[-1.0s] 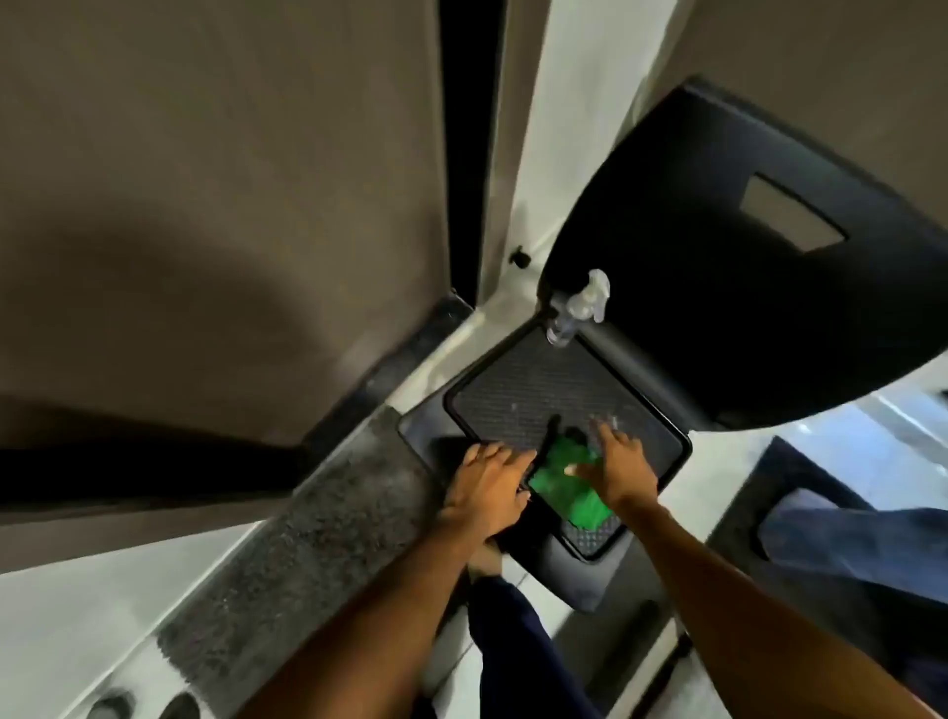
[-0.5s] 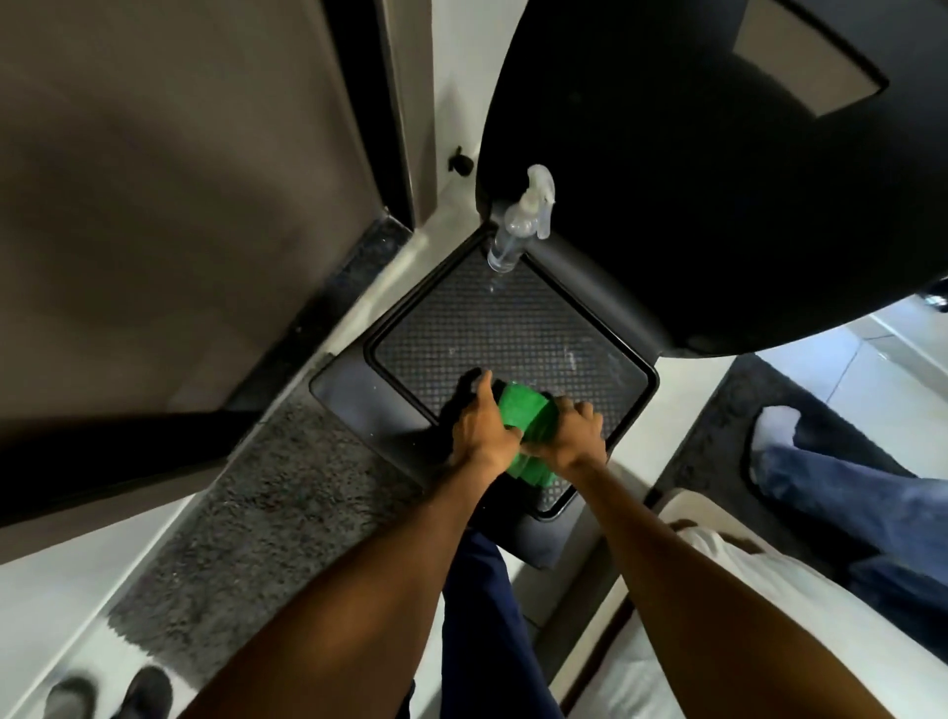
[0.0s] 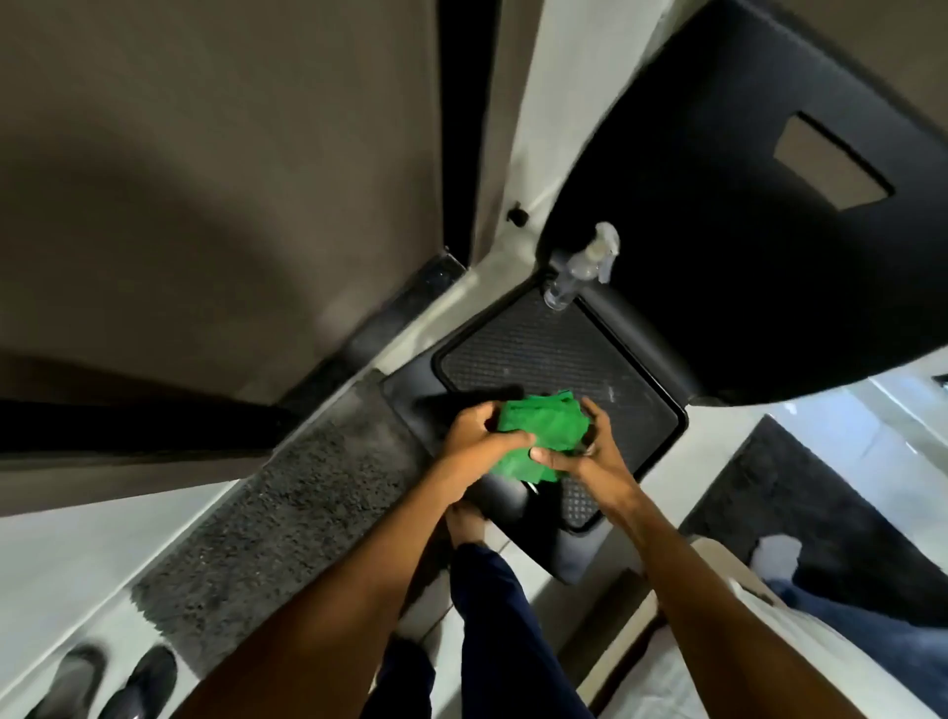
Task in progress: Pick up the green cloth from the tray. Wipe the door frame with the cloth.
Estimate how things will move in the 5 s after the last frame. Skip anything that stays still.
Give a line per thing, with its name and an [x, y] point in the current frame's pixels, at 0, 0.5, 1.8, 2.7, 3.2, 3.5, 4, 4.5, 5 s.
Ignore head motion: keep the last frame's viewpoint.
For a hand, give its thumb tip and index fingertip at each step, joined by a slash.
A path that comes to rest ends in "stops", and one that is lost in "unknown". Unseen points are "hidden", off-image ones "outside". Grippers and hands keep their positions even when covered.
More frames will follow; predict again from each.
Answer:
green cloth: [539, 434] outside hidden hidden hidden hidden hidden hidden hidden
left hand: [528, 443]/[517, 421] outside unknown
right hand: [533, 460]/[570, 407] outside unknown

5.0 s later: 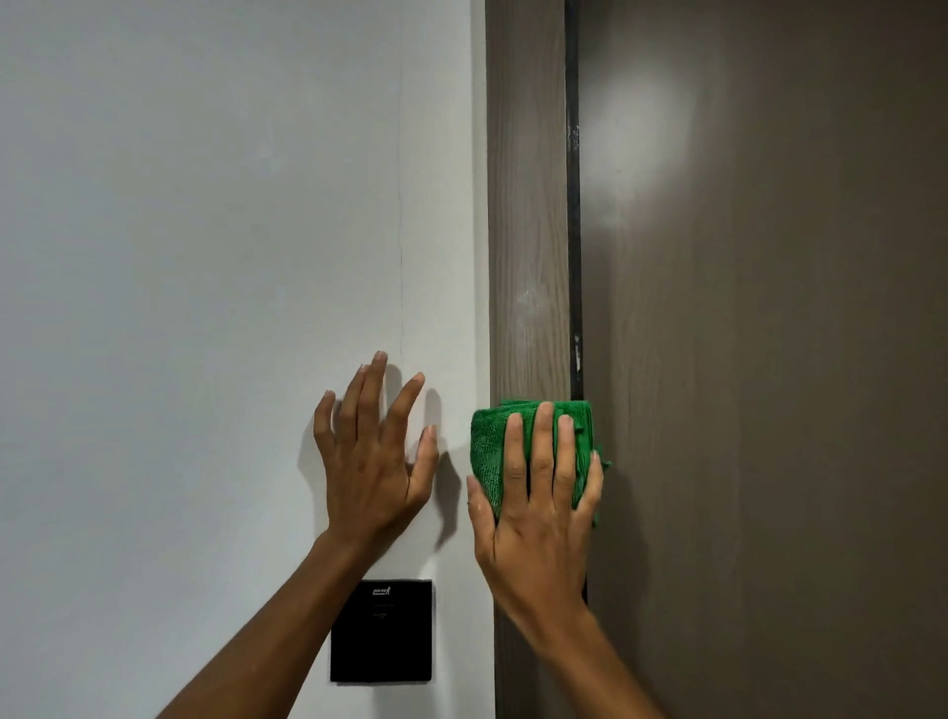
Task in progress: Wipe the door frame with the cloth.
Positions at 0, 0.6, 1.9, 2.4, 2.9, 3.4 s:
green cloth: [532, 457] [530, 321] [528, 202] [534, 543] [593, 685] outside
left hand: [430, 425]/[411, 371] [439, 374]/[412, 323] [449, 327]/[420, 276] [461, 535]/[463, 510] outside/[557, 680] outside
right hand: [477, 477]/[525, 414] [478, 341]/[526, 275] [476, 224]/[515, 146] [485, 565]/[516, 498] [589, 708]/[677, 642] outside

